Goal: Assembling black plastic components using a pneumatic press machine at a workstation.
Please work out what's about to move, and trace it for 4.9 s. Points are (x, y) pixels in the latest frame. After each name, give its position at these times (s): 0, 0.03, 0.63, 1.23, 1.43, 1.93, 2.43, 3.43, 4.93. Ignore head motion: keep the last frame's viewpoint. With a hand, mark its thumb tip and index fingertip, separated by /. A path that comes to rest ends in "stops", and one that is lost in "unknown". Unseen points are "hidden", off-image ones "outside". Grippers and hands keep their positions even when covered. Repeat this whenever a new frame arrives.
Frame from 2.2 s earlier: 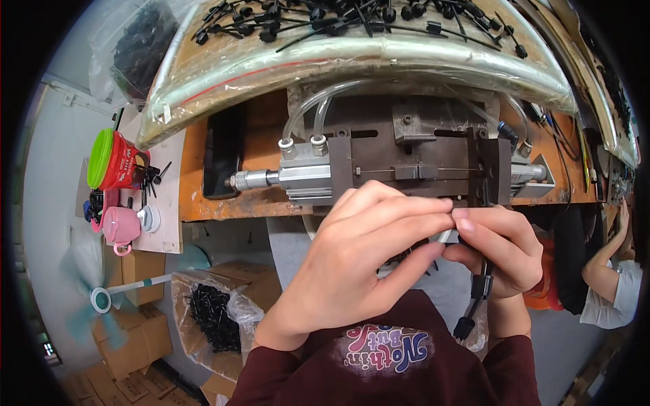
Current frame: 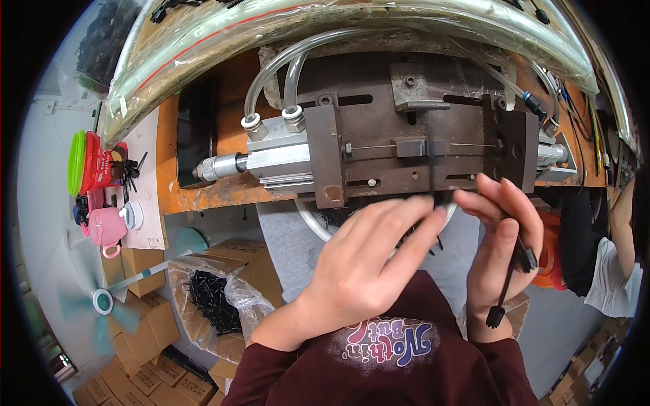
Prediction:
bunch of black plastic stems: (516, 266) (519, 266) (516, 273) (514, 293) (523, 293) (477, 229) (423, 139) (426, 151) hidden
black plastic stem: (433, 173) (425, 158) (423, 152) hidden hidden hidden hidden hidden hidden
black plastic stem: hidden hidden hidden (424, 149) (421, 140) (420, 172) hidden hidden hidden
bunch of black plastic stems: hidden hidden hidden hidden hidden hidden outside outside (568, 245)
left hand: (419, 246)/(440, 217) (417, 238)/(435, 209) (440, 250)/(443, 219) (421, 222)/(425, 199) (420, 214)/(424, 191) (449, 289)/(472, 258) (423, 221)/(426, 199) (427, 240)/(430, 217) (416, 216)/(425, 195)
right hand: (507, 229)/(493, 170) (510, 230)/(501, 172) (492, 233)/(531, 172) (519, 255)/(502, 209) (546, 227)/(532, 184) (497, 102)/(503, 35) outside outside (549, 225)/(555, 202)

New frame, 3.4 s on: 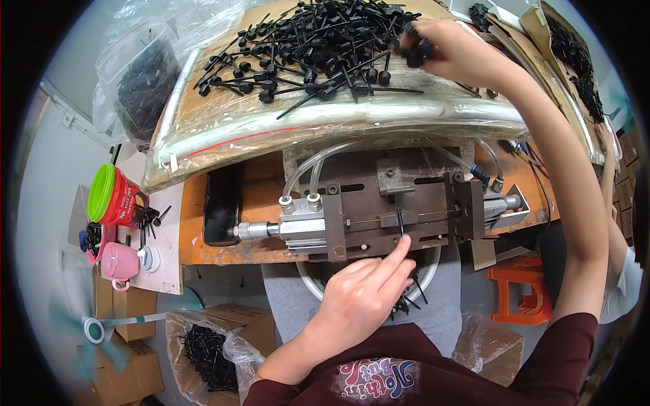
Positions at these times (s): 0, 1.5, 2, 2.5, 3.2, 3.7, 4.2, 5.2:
bunch of black plastic stems: (416, 48) (509, 262) (481, 286) (445, 277) (485, 275) (471, 291) (472, 280) (467, 286)
black plastic stem: hidden hidden hidden (422, 287) (399, 213) hidden hidden hidden
left hand: (406, 285)/(406, 267) (397, 270)/(403, 252) (408, 281)/(411, 258) (420, 317)/(419, 288) (398, 270)/(401, 251) (420, 292)/(430, 273) (405, 292)/(414, 266) (418, 289)/(427, 272)
right hand: (422, 61)/(410, 46) (490, 253)/(496, 237) (456, 271)/(460, 256) (433, 266)/(426, 254) (460, 282)/(484, 272) (429, 291)/(441, 272) (445, 265)/(457, 251) (446, 289)/(463, 257)

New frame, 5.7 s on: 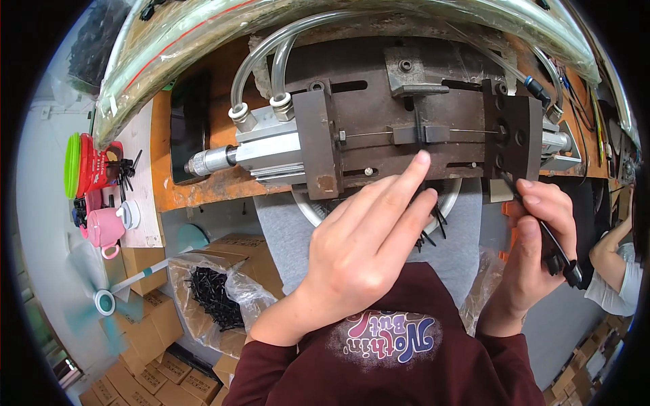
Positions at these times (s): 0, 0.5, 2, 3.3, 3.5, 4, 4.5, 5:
bunch of black plastic stems: (550, 244) (531, 263) (404, 201) hidden hidden hidden hidden hidden
left hand: (415, 221)/(424, 195) (427, 214)/(430, 186) (395, 262)/(391, 236) unknown
right hand: (515, 218)/(527, 202) (511, 214)/(522, 193) (432, 201)/(433, 187) (422, 253)/(425, 226) (472, 34)/(467, 6) outside outside unknown

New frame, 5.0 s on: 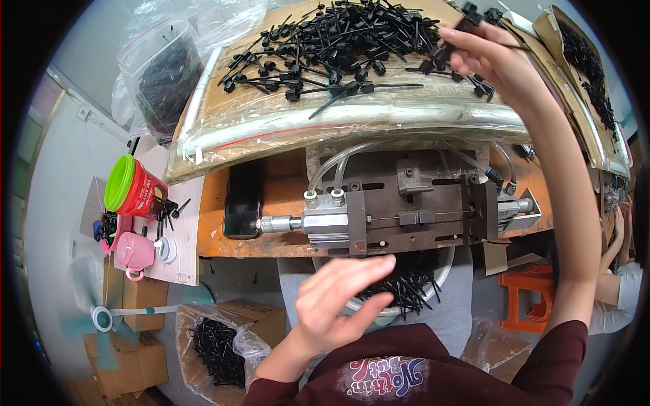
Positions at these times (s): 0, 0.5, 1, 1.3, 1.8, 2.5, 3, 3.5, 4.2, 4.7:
bunch of black plastic stems: (452, 43) (456, 210) (490, 238) (495, 245) (478, 251) (495, 279) (469, 286) (490, 287) (486, 277) (490, 267)
black plastic stem: hidden (418, 240) (416, 212) (416, 211) hidden hidden hidden hidden hidden hidden
black plastic stem: hidden hidden hidden hidden hidden hidden (439, 262) (416, 211) hidden hidden
left hand: (385, 287)/(382, 260) (407, 284)/(410, 256) (413, 265)/(418, 247) (414, 266)/(419, 246) (435, 315)/(450, 297) (413, 266)/(418, 248) (428, 299)/(433, 276) (411, 269)/(417, 251) (414, 269)/(417, 252) (439, 285)/(445, 262)
right hand: (443, 38)/(439, 39) (450, 213)/(436, 212) (492, 231)/(476, 230) (492, 240)/(484, 234) (480, 240)/(468, 246) (475, 252)/(481, 234) (457, 256)/(460, 236) (474, 255)/(479, 239) (514, 262)/(465, 277) (512, 249)/(453, 218)

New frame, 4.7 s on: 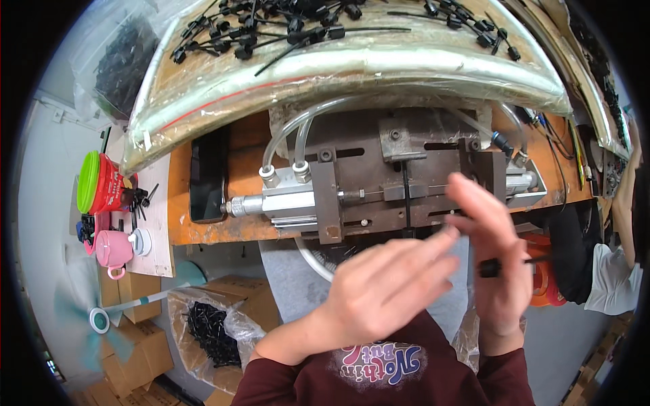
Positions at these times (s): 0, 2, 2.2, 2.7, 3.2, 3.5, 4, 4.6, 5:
bunch of black plastic stems: hidden (438, 267) (439, 265) (513, 245) (476, 247) (497, 238) (494, 241) (406, 192) (407, 179)
black plastic stem: hidden hidden hidden (408, 186) (409, 207) hidden hidden hidden hidden
black plastic stem: hidden hidden hidden hidden hidden (413, 200) (409, 181) hidden hidden
bunch of black plastic stems: hidden hidden hidden hidden hidden hidden hidden (456, 28) (440, 30)
left hand: (436, 275)/(446, 252) (413, 256)/(437, 225) (419, 276)/(429, 240) (404, 248)/(412, 229) (427, 286)/(441, 259) (412, 264)/(417, 243) (411, 252)/(414, 229) (408, 263)/(409, 242) (416, 246)/(413, 229)
right hand: (533, 248)/(457, 196) (437, 229)/(430, 200) (439, 257)/(425, 239) (531, 234)/(509, 232) (465, 238)/(465, 237) (522, 216)/(489, 237) (496, 240)/(489, 233) (497, 35)/outside (472, 33)/(431, 13)

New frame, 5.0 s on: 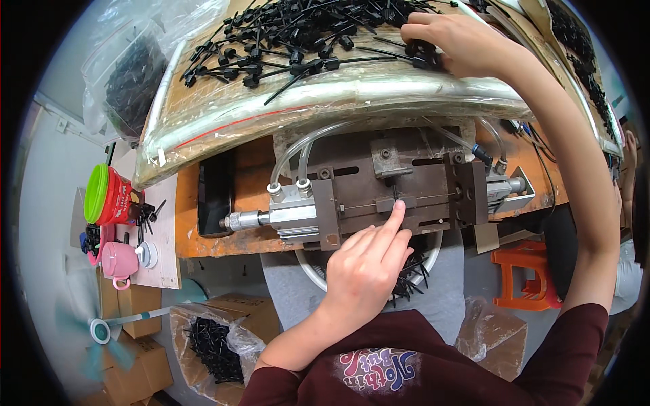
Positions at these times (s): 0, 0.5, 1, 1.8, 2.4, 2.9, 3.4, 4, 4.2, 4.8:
bunch of black plastic stems: (422, 53) (434, 57) (460, 21) (528, 159) (537, 231) (530, 239) (528, 244) (509, 255) (497, 259) (460, 272)
black plastic stem: hidden hidden hidden hidden hidden hidden hidden (388, 213) (397, 197) (397, 215)
left hand: (407, 253)/(403, 237) (405, 251)/(401, 237) (425, 261)/(424, 228) (408, 178)/(413, 160) (385, 282)/(389, 276) (416, 261)/(423, 256) (433, 261)/(434, 255) (399, 271)/(400, 250) (400, 254)/(404, 237) (434, 284)/(428, 253)
right hand: (452, 53)/(414, 38) (453, 54)/(427, 40) (458, 31)/(446, 27) (523, 157)/(512, 125) (540, 228)/(536, 197) (529, 236)/(528, 206) (529, 244)/(526, 214) (514, 269)/(512, 239) (502, 274)/(500, 250) (460, 283)/(457, 271)

